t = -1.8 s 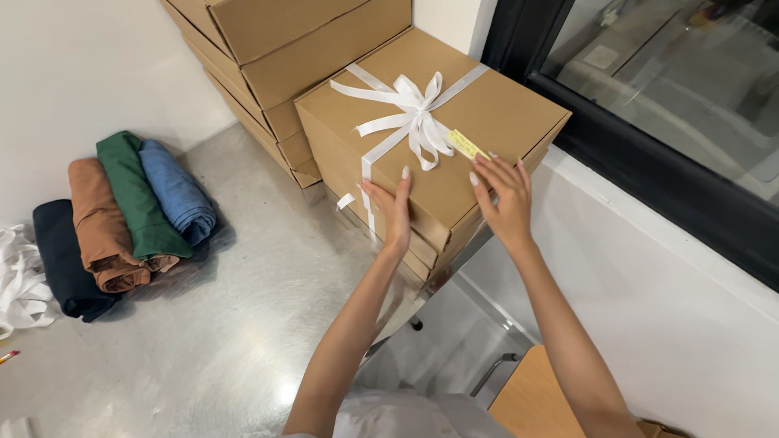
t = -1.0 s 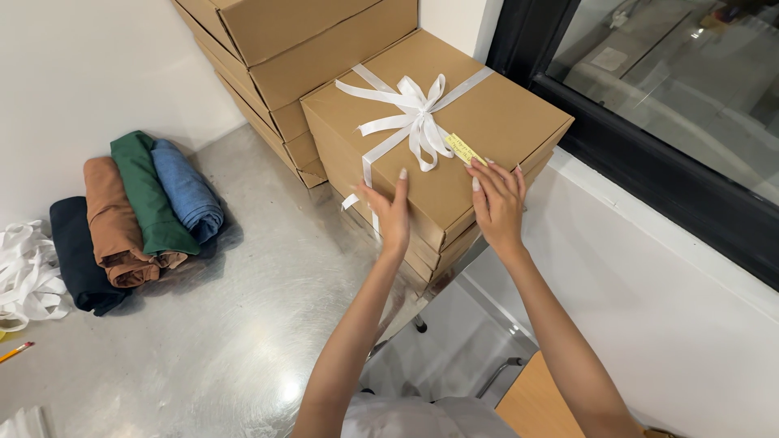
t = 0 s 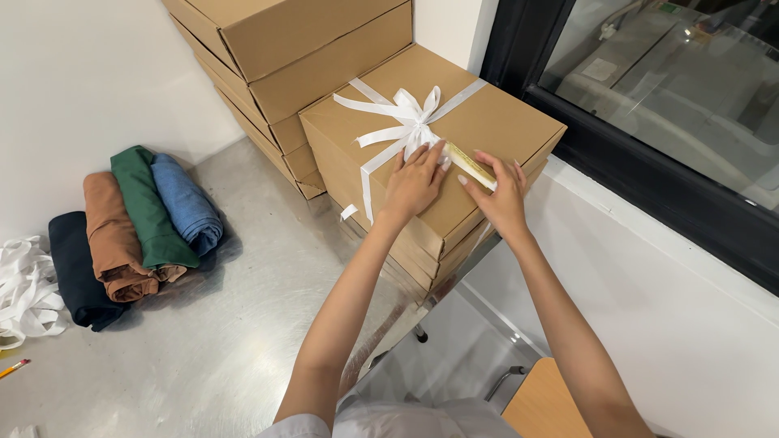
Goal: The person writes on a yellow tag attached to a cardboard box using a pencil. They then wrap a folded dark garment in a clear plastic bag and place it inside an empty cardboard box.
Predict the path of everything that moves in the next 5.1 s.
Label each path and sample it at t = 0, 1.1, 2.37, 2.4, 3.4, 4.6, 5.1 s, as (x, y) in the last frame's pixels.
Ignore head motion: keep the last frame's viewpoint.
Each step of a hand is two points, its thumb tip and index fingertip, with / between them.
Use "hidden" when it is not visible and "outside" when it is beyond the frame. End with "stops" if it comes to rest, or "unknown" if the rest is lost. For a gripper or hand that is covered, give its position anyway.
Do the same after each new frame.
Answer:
yellow paper tag: (469, 163) (458, 158) (428, 166) (428, 166) hidden hidden hidden
clear plastic bag: hidden hidden hidden hidden outside outside (128, 411)
left hand: (445, 168)/(445, 143) (429, 154)/(441, 147) (379, 192)/(385, 182) (362, 197)/(369, 187) outside outside (136, 374)/(146, 376)
right hand: (458, 180)/(475, 154) (483, 170)/(475, 159) (455, 191)/(443, 185) (444, 192)/(432, 186) outside (173, 299)/(168, 300) (174, 310)/(170, 310)

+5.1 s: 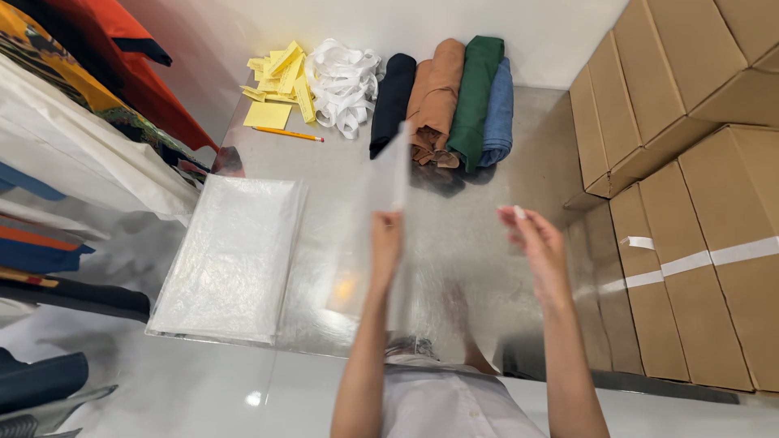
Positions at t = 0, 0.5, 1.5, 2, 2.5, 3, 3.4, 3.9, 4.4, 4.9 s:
clear plastic bag: (371, 231) (437, 235) (213, 279) (169, 290) (134, 303) (154, 300) (173, 305) (326, 256) (335, 248) (332, 260)
left hand: (394, 213)/(393, 218) (469, 234)/(471, 239) (273, 269)/(268, 262) (227, 276)/(224, 272) (202, 293)/(192, 289) (196, 311)/(187, 313) (118, 327)/(122, 329) (225, 249)/(210, 239) (394, 253)/(383, 251) (375, 252)/(375, 252)
right hand: (518, 212)/(506, 207) (467, 225)/(461, 218) (268, 232)/(247, 252) (202, 260)/(205, 268) (164, 251)/(136, 291) (214, 283)/(192, 294) (220, 269)/(208, 255) (389, 230)/(390, 216) (405, 242)/(393, 231) (392, 291)/(394, 282)

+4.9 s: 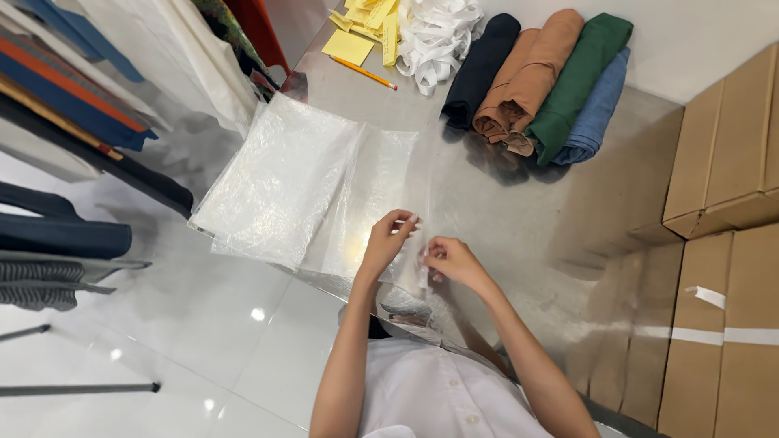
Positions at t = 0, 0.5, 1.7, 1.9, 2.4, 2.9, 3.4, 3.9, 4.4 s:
clear plastic bag: (371, 213) (380, 219) (364, 219) (371, 219) (370, 213) (381, 229) (381, 225) (375, 220) (370, 230)
left hand: (418, 218)/(417, 219) (401, 253)/(404, 253) (333, 174)/(349, 197) (387, 195)/(384, 206) (405, 221)/(400, 227) (415, 173)/(418, 168) (423, 142)/(422, 153) (382, 115)/(387, 124) (362, 99)/(368, 111)
right hand: (421, 263)/(425, 254) (403, 243)/(411, 251) (399, 178)/(393, 196) (408, 183)/(408, 189) (408, 201)/(410, 200) (424, 184)/(426, 174) (424, 147)/(424, 155) (411, 207)/(421, 220) (409, 234)/(420, 236)

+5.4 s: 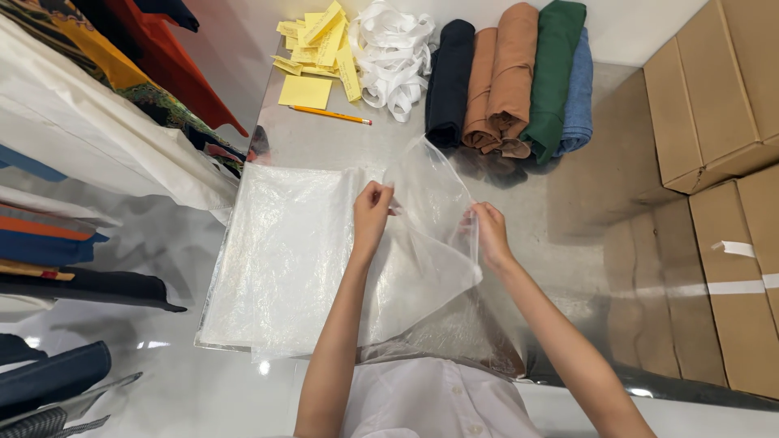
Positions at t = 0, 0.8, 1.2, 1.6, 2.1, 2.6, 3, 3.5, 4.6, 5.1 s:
clear plastic bag: (420, 255) (395, 248) (403, 260) (394, 263) (417, 275) (415, 280) (425, 281) (431, 283) (458, 287) (463, 297)
rolled dark navy garment: (449, 84) (447, 73) (436, 117) (482, 196) (560, 261) (545, 250) (577, 269) (617, 307) (552, 298) (522, 319)
left hand: (393, 187)/(393, 199) (395, 204)/(392, 217) (404, 217)/(399, 226) (412, 253)/(410, 256) (475, 254)/(469, 258) (483, 273)/(460, 274) (482, 292)/(476, 298) (484, 291)/(479, 297) (534, 273)/(533, 263) (565, 315)/(563, 315)
right hand: (471, 205)/(472, 215) (434, 105)/(445, 129) (432, 160)/(438, 170) (482, 238)/(483, 240) (577, 271)/(617, 250) (507, 256)/(501, 213) (529, 265)/(533, 227) (594, 272)/(571, 265) (524, 260)/(498, 248) (503, 290)/(491, 253)

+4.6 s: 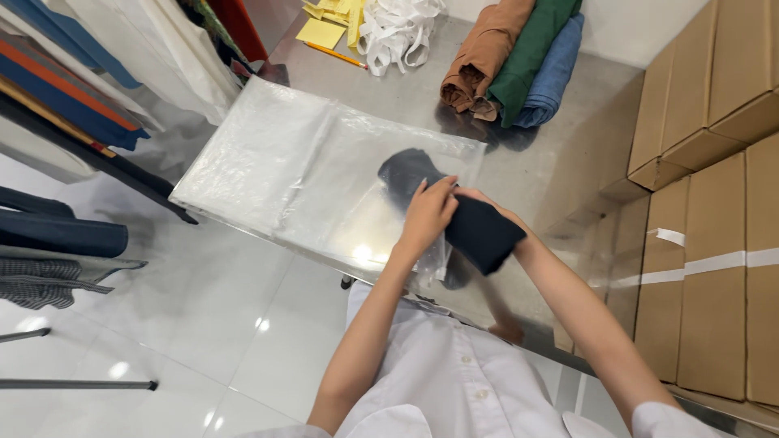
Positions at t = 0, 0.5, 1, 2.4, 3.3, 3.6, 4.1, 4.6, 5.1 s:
clear plastic bag: (383, 195) (374, 189) (388, 215) (364, 200) (364, 222) (362, 223) (348, 215) (348, 221) (359, 223)
rolled dark navy garment: (453, 211) (398, 202) (363, 190) (338, 131) (334, 143) stops
left hand: (453, 198)/(456, 192) (459, 227)/(459, 228) (451, 263)/(445, 276) (294, 241)/(295, 242) (292, 266)/(298, 266) (307, 292)/(314, 293) (293, 312)/(294, 338) (257, 313)/(253, 343) (257, 288)/(271, 298)
right hand: (456, 196)/(437, 182) (418, 202)/(415, 167) (388, 155)/(376, 161) (361, 124)/(376, 142) (409, 272)/(419, 260) (469, 317)/(467, 311) (299, 321)/(297, 334) (429, 296)/(427, 313) (482, 266)/(468, 279)

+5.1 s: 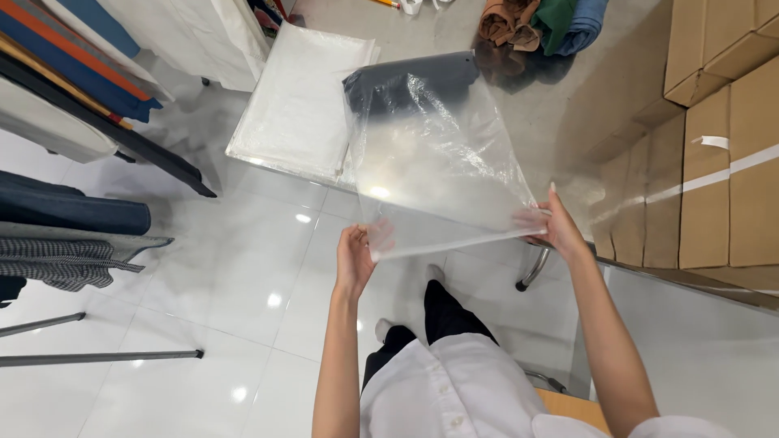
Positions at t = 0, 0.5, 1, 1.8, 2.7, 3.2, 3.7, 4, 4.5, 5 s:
clear plastic bag: (438, 156) (434, 162) (447, 153) (508, 27) (482, 134) (472, 160) (474, 153) (488, 128) (483, 136) (480, 129)
rolled dark navy garment: (411, 84) (413, 82) (434, 88) (511, 7) (486, 108) (475, 143) (475, 132) (489, 108) (484, 119) (481, 117)
left hand: (359, 220)/(372, 229) (364, 161)/(369, 169) (374, 129)/(380, 139) (411, 11)/(415, 18) (446, 134)/(410, 154) (429, 178)/(420, 163) (425, 158)/(414, 161) (454, 115)/(407, 101) (451, 155)/(473, 150) (451, 160)/(466, 153)
right hand: (552, 186)/(532, 204) (495, 132)/(491, 139) (511, 105)/(508, 116) (616, 17)/(604, 31) (539, 118)/(541, 162) (525, 175)/(530, 170) (533, 155)/(543, 173) (544, 132)/(565, 112) (503, 164)/(482, 154) (501, 163)/(482, 147)

